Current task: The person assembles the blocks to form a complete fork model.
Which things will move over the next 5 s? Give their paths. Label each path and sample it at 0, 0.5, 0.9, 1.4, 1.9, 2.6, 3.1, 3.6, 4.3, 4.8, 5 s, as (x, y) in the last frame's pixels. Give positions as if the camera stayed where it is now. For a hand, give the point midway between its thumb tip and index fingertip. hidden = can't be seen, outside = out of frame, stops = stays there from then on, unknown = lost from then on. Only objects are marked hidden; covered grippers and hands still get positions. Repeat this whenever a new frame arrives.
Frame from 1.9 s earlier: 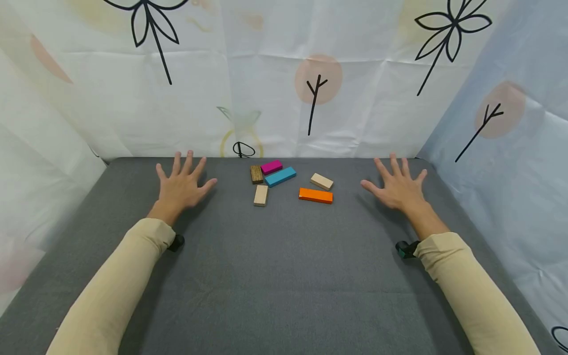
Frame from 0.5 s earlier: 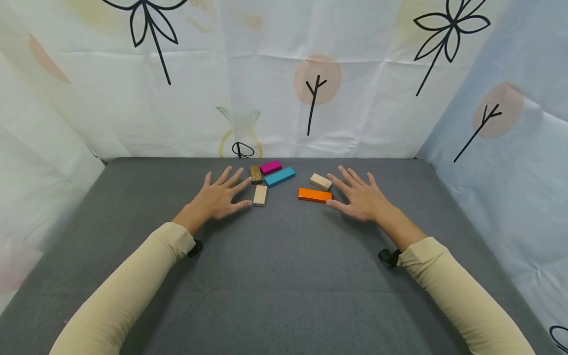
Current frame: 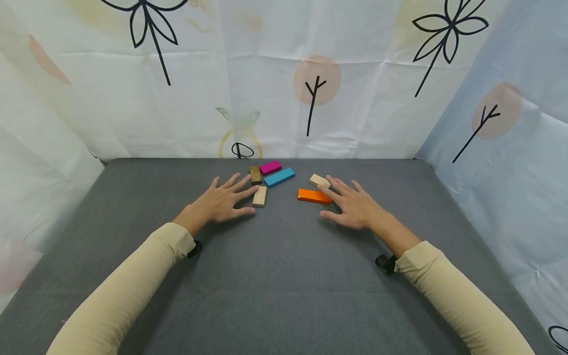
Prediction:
light wooden block: (259, 196) (259, 196) (261, 200) (263, 205) (269, 211) (278, 220) (281, 224) (285, 227) (294, 234) stops
long orange block: (314, 196) (314, 196) (314, 196) (312, 201) (310, 205) (309, 204) (308, 203) (306, 202) (304, 203) stops
right hand: (319, 200) (314, 209) (314, 211) (315, 213) (314, 208) (315, 213) (311, 213) (309, 212) (305, 203) (301, 207) (301, 208)

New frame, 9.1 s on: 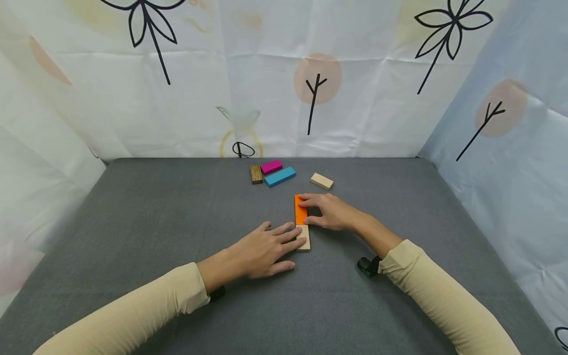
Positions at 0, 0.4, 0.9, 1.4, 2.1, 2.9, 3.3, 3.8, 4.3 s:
long blue block: (280, 177) (280, 177) (280, 177) (280, 177) (280, 177) (281, 177) (286, 182) (290, 187) (295, 189)
right hand: (300, 214) (300, 214) (301, 223) (304, 237) (304, 238) unknown

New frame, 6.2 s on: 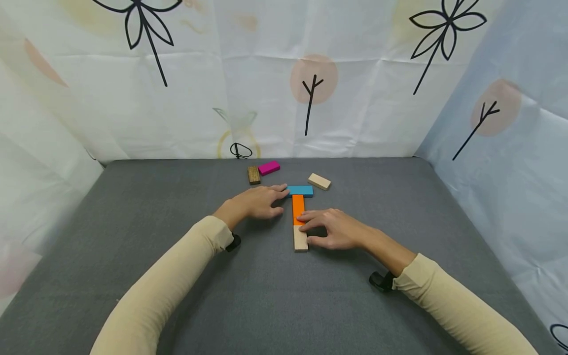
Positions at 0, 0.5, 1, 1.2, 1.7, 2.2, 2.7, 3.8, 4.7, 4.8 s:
dark brown wooden block: (254, 176) (254, 176) (254, 176) (254, 176) (254, 176) (254, 176) (255, 176) (266, 183) (273, 181) (273, 180)
left hand: (285, 200) (286, 200) (275, 187) (279, 193) (278, 195) (253, 174) (252, 175) (264, 184) stops

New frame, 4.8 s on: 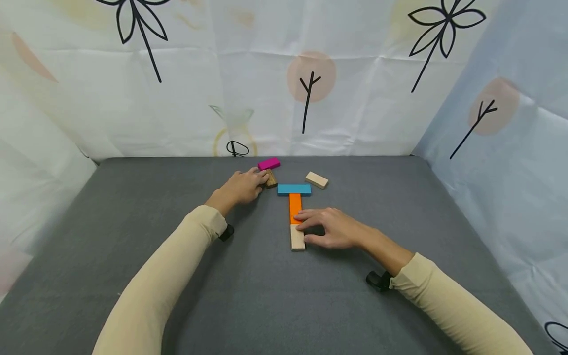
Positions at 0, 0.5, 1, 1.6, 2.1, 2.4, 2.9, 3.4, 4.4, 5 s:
magenta block: (269, 164) (269, 164) (269, 164) (269, 164) (269, 164) (269, 164) (269, 164) (270, 162) (281, 163) (290, 165)

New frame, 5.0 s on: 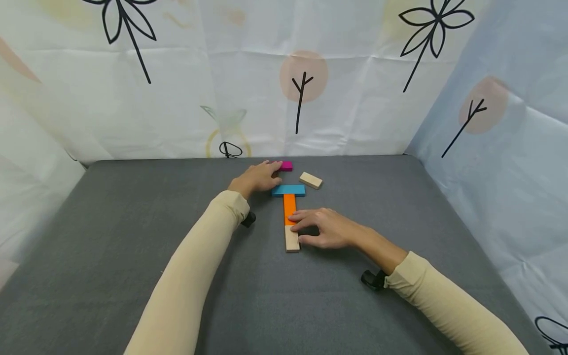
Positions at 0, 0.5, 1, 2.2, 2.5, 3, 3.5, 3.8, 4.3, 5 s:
magenta block: (283, 166) (285, 166) (287, 167) (287, 173) stops
left hand: (280, 171) (288, 172) (290, 172) (289, 185) stops

